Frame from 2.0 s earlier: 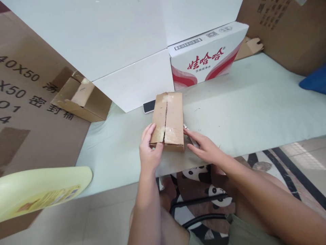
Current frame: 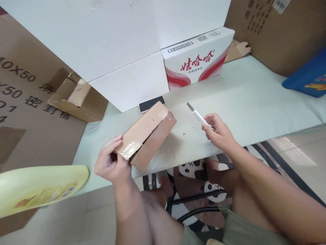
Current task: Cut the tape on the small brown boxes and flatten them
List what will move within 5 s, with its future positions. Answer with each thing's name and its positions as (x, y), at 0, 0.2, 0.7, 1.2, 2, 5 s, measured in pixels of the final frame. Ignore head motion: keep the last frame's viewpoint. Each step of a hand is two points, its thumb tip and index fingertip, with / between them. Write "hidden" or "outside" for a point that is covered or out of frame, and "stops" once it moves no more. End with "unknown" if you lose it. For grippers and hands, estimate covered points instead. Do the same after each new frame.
small brown taped cardboard box: (148, 136) (150, 134) (157, 132) (157, 131) (162, 128) (178, 127)
white utility knife: (201, 119) (191, 135) (194, 131) (192, 128) (196, 122) hidden
left hand: (122, 145)/(119, 142) (127, 143)/(126, 141) (141, 142)/(140, 141) (138, 141)/(137, 141) (155, 144)/(157, 147) (155, 152)/(157, 144)
right hand: (203, 125)/(203, 123) (200, 133)/(197, 134) (198, 134)/(196, 130) (199, 135)/(195, 134) (205, 128)/(197, 125) (185, 152)/(180, 132)

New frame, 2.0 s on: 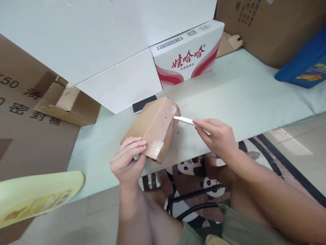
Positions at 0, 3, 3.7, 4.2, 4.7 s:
small brown taped cardboard box: (153, 129) (165, 130) (162, 120) (154, 139) (148, 148)
left hand: (146, 146)/(147, 150) (149, 153)/(150, 146) (139, 154)/(142, 153) (134, 136)/(135, 141) (125, 137)/(129, 146)
right hand: (197, 127)/(190, 124) (178, 152)/(173, 132) (193, 123)/(193, 119) (188, 131)/(184, 126) (188, 132)/(186, 132)

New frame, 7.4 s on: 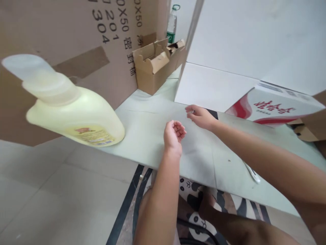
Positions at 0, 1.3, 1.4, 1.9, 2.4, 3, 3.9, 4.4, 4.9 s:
white utility knife: (252, 173) (252, 173) (252, 173) (252, 173) (252, 173) (252, 173) (274, 152) (266, 153) (258, 156)
small brown cardboard box with tabbed flaps: (152, 69) (212, 154) (213, 152) (218, 167) (196, 154) (208, 137) (193, 138) (194, 142) (195, 148)
left hand: (173, 122)/(179, 125) (195, 119)/(199, 117) (203, 119)/(205, 119) (226, 133)/(224, 121) (199, 123)/(201, 121) (209, 131)/(205, 135) (198, 132)/(202, 132) (199, 135)/(204, 134) (208, 139)/(208, 141)
right hand: (188, 115)/(185, 111) (261, 183)/(261, 182) (259, 174)/(259, 166) (280, 204)/(254, 168) (257, 166)/(233, 162) (256, 174)/(260, 150) (271, 157)/(261, 154) (269, 157)/(249, 145) (261, 158)/(243, 144)

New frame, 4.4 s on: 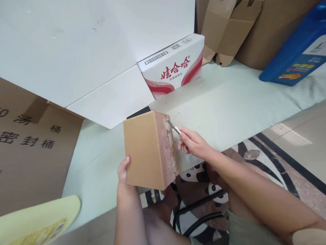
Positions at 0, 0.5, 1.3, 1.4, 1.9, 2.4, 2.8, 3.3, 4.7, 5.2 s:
white utility knife: (177, 131) (174, 137) (171, 141) (172, 141) (172, 141) (174, 139) (172, 146) (171, 147) (171, 140) (171, 141)
small brown cardboard box with tabbed flaps: (150, 150) (151, 157) (146, 165) (148, 165) (148, 165) (140, 157) (139, 156) (140, 157) (145, 158) (145, 159)
left hand: (127, 158)/(133, 152) (127, 162)/(136, 157) (121, 161)/(138, 154) (123, 161)/(140, 155) (123, 161)/(141, 155) (116, 160)/(130, 151) (114, 159)/(127, 150) (115, 160)/(130, 150) (119, 159)/(134, 152) (120, 160)/(133, 152)
right hand: (178, 134)/(170, 130) (174, 139)/(165, 133) (174, 144)/(163, 137) (174, 144)/(163, 137) (174, 144)/(163, 137) (175, 142)/(165, 137) (173, 150)/(168, 151) (174, 150)/(161, 142) (175, 144)/(164, 136) (175, 144)/(164, 136)

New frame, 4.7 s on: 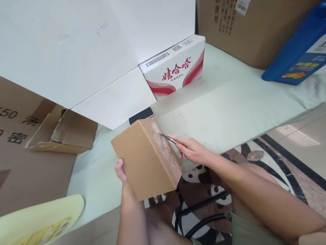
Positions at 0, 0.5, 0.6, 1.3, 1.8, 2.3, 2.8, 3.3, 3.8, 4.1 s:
right hand: (176, 145)/(166, 137) (176, 145)/(165, 136) (176, 145)/(165, 136) (176, 145)/(167, 137) (177, 144)/(167, 139) (176, 145)/(167, 140) (176, 145)/(167, 141) (176, 145)/(168, 144) (175, 146)/(170, 151) (176, 146)/(172, 152)

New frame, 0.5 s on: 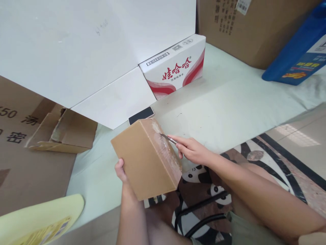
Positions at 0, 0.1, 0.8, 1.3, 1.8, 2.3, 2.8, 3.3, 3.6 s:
right hand: (176, 145)/(166, 136) (176, 145)/(166, 136) (176, 145)/(167, 137) (177, 144)/(167, 138) (176, 144)/(167, 140) (176, 145)/(167, 140) (176, 145)/(168, 144) (175, 146)/(170, 150) (176, 146)/(172, 152)

